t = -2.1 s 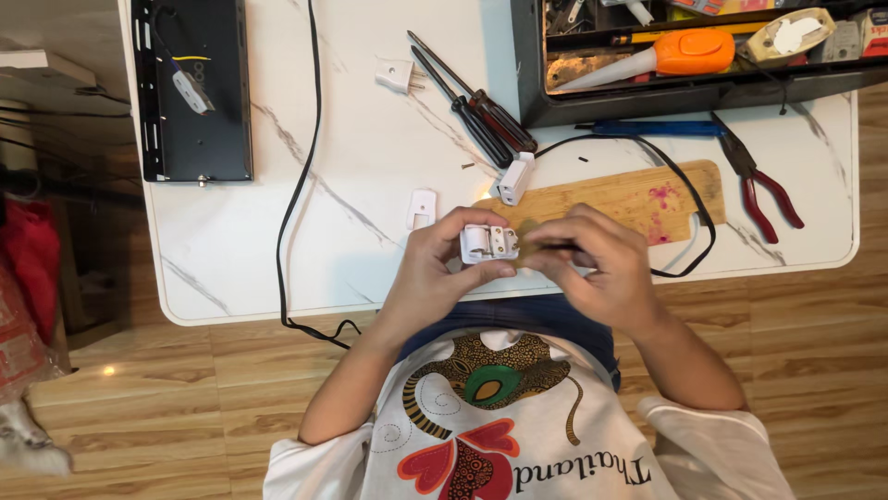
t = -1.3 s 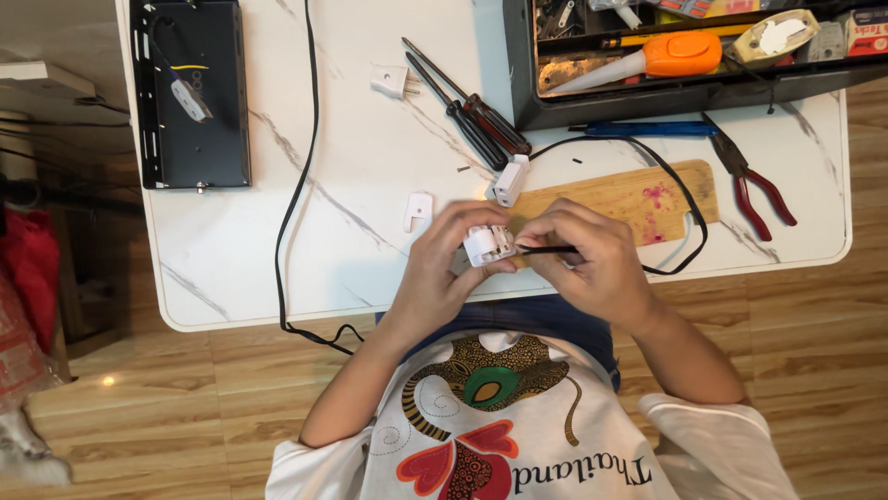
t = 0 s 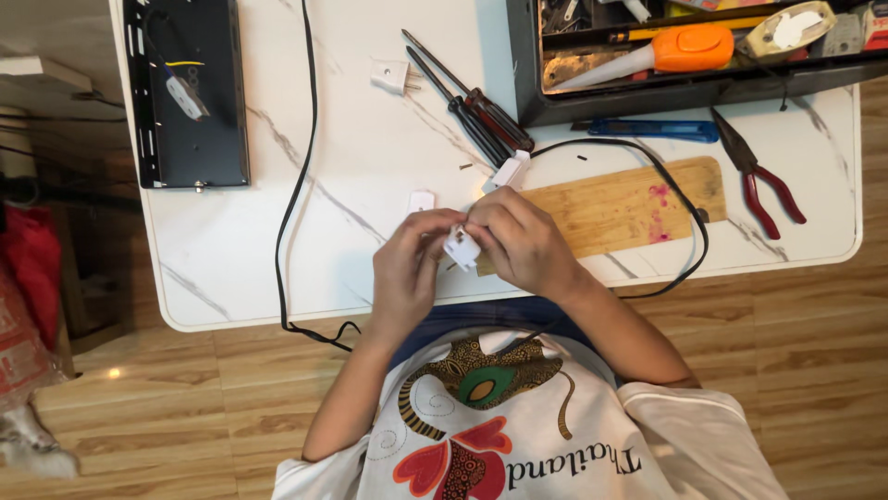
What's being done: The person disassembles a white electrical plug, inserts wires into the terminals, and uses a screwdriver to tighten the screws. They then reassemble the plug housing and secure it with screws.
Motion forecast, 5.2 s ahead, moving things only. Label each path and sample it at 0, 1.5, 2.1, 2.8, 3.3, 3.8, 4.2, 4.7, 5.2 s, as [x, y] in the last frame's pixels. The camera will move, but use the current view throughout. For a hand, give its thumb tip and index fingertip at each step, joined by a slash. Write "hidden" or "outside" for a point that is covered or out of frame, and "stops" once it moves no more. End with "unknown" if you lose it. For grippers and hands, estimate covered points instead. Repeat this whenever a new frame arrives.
white electrical plug body: [462, 247] [454, 222] [463, 221] [420, 219] [440, 229] [492, 253] [487, 244] [464, 230] [474, 239]
black electrical cord: [702, 233] [700, 237] [703, 243] [703, 243] [708, 237] [696, 238] [686, 237] [704, 232] [725, 228]
left hand: [444, 237]/[452, 219] [456, 221]/[461, 192] [467, 224]/[472, 193] [417, 223]/[418, 186] [436, 248]/[429, 199] [493, 271]/[489, 224] [477, 250]/[491, 215] [464, 247]/[467, 216] [474, 255]/[478, 223]
right hand: [465, 225]/[469, 218] [488, 233]/[490, 219] [477, 253]/[481, 234] [541, 364]/[528, 333] [571, 345]/[560, 340] [535, 275]/[527, 239] [543, 273]/[514, 245] [554, 264]/[545, 242] [581, 263]/[559, 242]

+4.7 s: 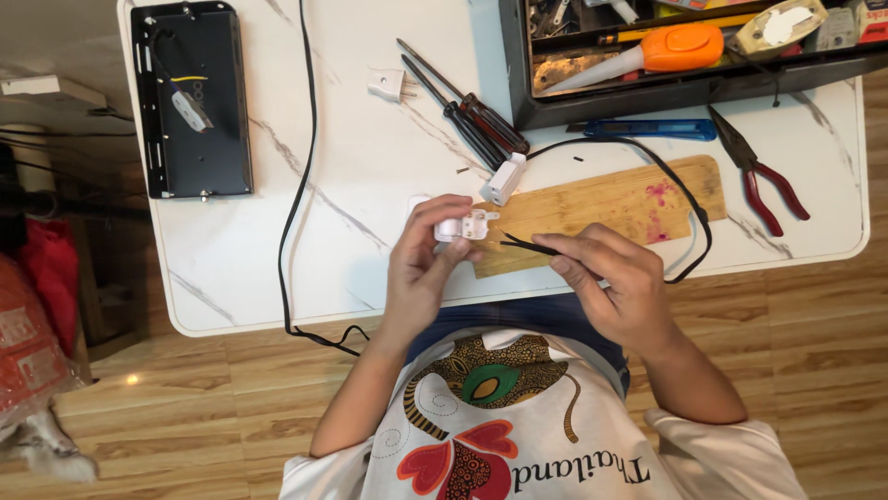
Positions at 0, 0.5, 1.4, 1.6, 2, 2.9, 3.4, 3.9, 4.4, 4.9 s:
white electrical plug body: [465, 226] [475, 235] [484, 245] [493, 241] [493, 242] [520, 248] [533, 247] [530, 246] [522, 247] [505, 240]
black electrical cord: [706, 226] [728, 222] [727, 215] [728, 219] [748, 220] [735, 224] [700, 231] [697, 235] [697, 236] [704, 240]
left hand: [465, 244]/[468, 213] [474, 252]/[478, 220] [499, 261]/[501, 233] [504, 262]/[507, 224] [506, 259]/[506, 231] [562, 257]/[558, 239] [577, 257]/[571, 243] [568, 253]/[565, 242] [559, 256]/[556, 243] [543, 243]/[538, 230]
right hand: [555, 260]/[545, 238] [583, 259]/[559, 237] [552, 250]/[556, 239] [553, 260]/[559, 244] [570, 253]/[580, 242] [575, 244]/[583, 236] [600, 243]/[589, 237] [607, 241]/[593, 233] [599, 239]/[589, 237] [565, 250]/[577, 238]

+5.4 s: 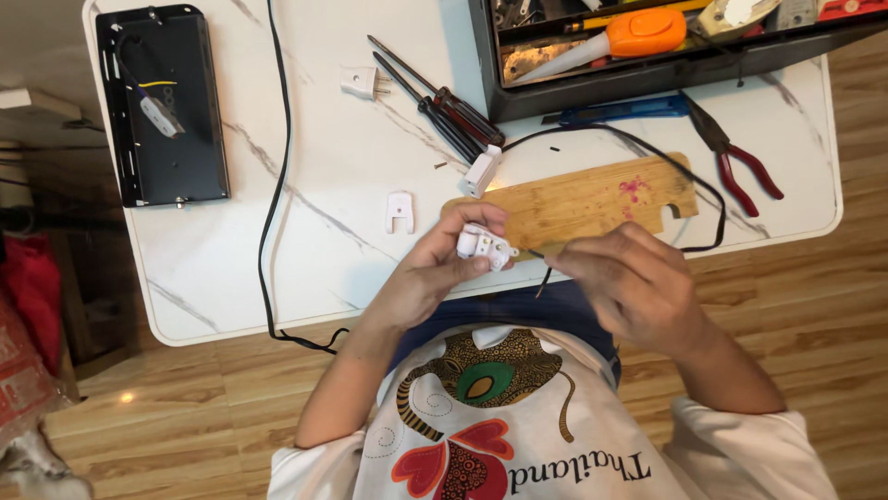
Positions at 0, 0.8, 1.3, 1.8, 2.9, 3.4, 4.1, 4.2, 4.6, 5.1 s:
white electrical plug body: [486, 246] [497, 239] [500, 242] [505, 251] [510, 237] [511, 228] [503, 225] [505, 225] [511, 233] [513, 238]
black electrical cord: [719, 199] [695, 217] [694, 218] [691, 215] [693, 227] [688, 227] [687, 230] [692, 231] [704, 225] [714, 220]
left hand: [487, 266]/[499, 216] [519, 258]/[506, 218] [522, 260]/[502, 221] [524, 251]/[522, 230] [507, 253]/[514, 177] [500, 246]/[501, 169] [504, 239]/[488, 156] [507, 236]/[488, 155] [517, 244]/[502, 165] [497, 259]/[518, 161]
right hand: [571, 265]/[560, 256] [546, 254]/[561, 243] [539, 255]/[553, 242] [539, 263]/[554, 251] [545, 248]/[553, 232] [542, 240]/[553, 226] [540, 240]/[541, 223] [533, 245]/[541, 229] [533, 240]/[541, 231] [547, 246]/[547, 234]

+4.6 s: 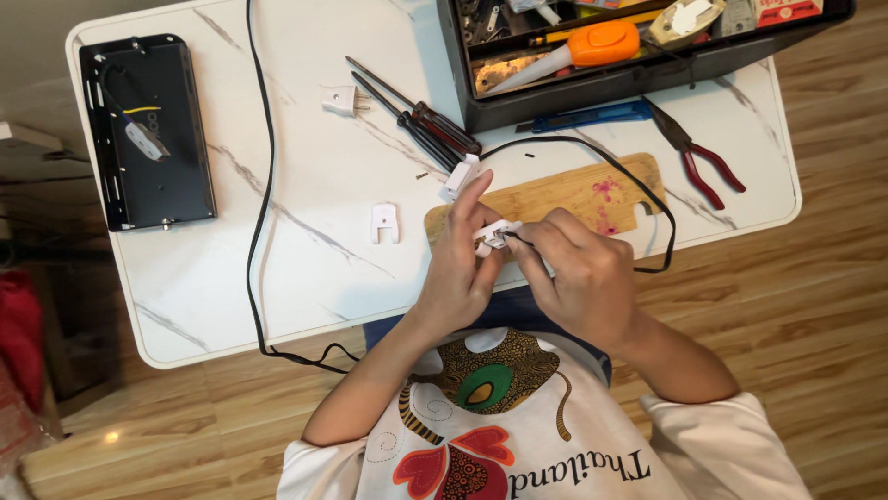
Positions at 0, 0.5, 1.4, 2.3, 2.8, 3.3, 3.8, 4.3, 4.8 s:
white electrical plug body: [494, 236] [496, 241] [491, 249] [490, 236] [490, 228] [489, 223] [483, 223] [392, 229] [331, 209]
black electrical cord: [670, 218] [679, 214] [678, 209] [665, 203] [654, 203] [655, 211] [650, 214] [583, 291] [549, 296]
left hand: [500, 247]/[482, 171] [482, 263]/[496, 167] [485, 272]/[513, 177] [502, 261]/[515, 195] [495, 248]/[513, 192] [502, 257]/[505, 183] [497, 246]/[500, 192] [413, 246]/[404, 197] [351, 232]/[339, 180]
right hand: [514, 242]/[522, 233] [528, 247]/[527, 235] [535, 253]/[521, 245] [526, 255]/[525, 250] [516, 258]/[513, 248] [513, 260]/[510, 257] [499, 264]/[507, 262] [545, 210]/[554, 192] [458, 139]/[447, 132]

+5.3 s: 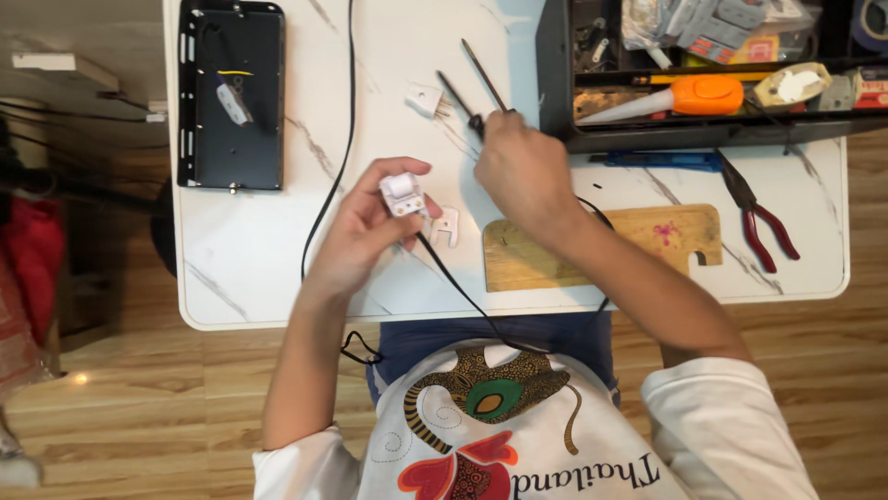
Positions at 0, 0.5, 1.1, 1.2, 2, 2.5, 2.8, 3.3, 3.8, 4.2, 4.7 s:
white electrical plug body: [402, 196] [430, 207] [437, 207] [438, 208] [444, 203] [451, 228] [453, 233] [462, 228] [466, 222] stops
black electrical cord: [599, 308] [596, 311] [596, 309] [597, 309] [601, 309] [619, 259] [627, 266] [637, 268] [634, 235] [622, 218] [608, 347]
black-handled screwdriver: [479, 126] [533, 229] [533, 237] [532, 238] [526, 235] [542, 283] [550, 296] [548, 296] [536, 268] [533, 258] [523, 253]
left hand: [421, 218]/[424, 170] [447, 229]/[453, 183] [455, 228]/[460, 180] [457, 228]/[463, 181] [459, 229]/[466, 181] [469, 245]/[478, 203] [468, 248]/[480, 209] [479, 248]/[488, 207] [483, 246]/[486, 201] stops
right hand: [497, 147]/[499, 138] [589, 236]/[576, 210] [602, 251]/[581, 224] [600, 248]/[572, 223] [569, 278]/[559, 227] [610, 321]/[582, 304] [591, 345]/[587, 304] [584, 345]/[588, 307] [562, 317]/[562, 265] [562, 298]/[567, 247] [564, 306]/[562, 250]

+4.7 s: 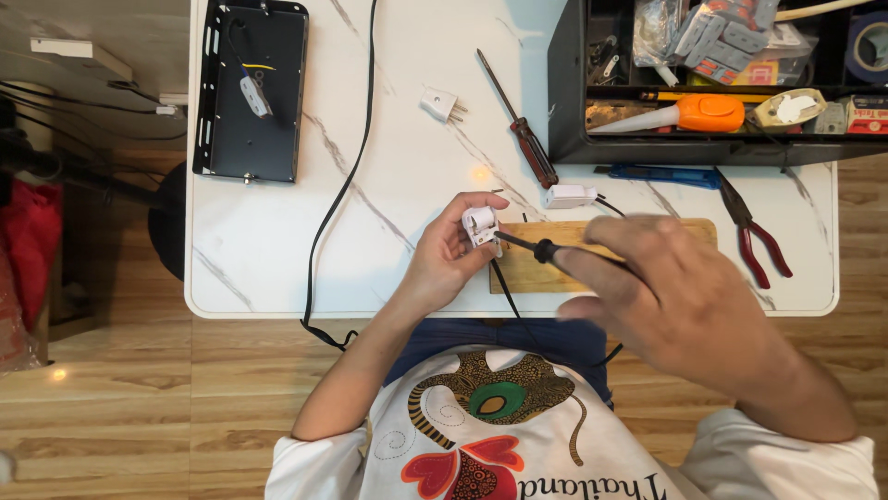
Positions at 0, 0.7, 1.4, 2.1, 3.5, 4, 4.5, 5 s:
white electrical plug body: [480, 226] [478, 224] [475, 221] [478, 210] [502, 250] [499, 247] [509, 238] [502, 228]
black electrical cord: [610, 354] [613, 353] [616, 354] [671, 278] [695, 273] [693, 274] [695, 275] [703, 273]
black-handled screwdriver: [549, 253] [550, 247] [556, 248] [578, 295] [558, 258] [551, 252] [534, 247] [534, 287]
left hand: [498, 251]/[503, 205] [494, 247]/[499, 202] [492, 242]/[496, 200] [474, 214]/[489, 181] [491, 256]/[507, 228] [493, 247]/[509, 221] [504, 262]/[500, 264] [471, 244]/[467, 234]
right hand: [575, 310]/[578, 254] [596, 290]/[566, 246] [584, 290]/[576, 239] [552, 289]/[563, 278] [519, 284]/[527, 262] [523, 278]/[530, 254] [523, 271]/[528, 252] [531, 264]/[525, 250]

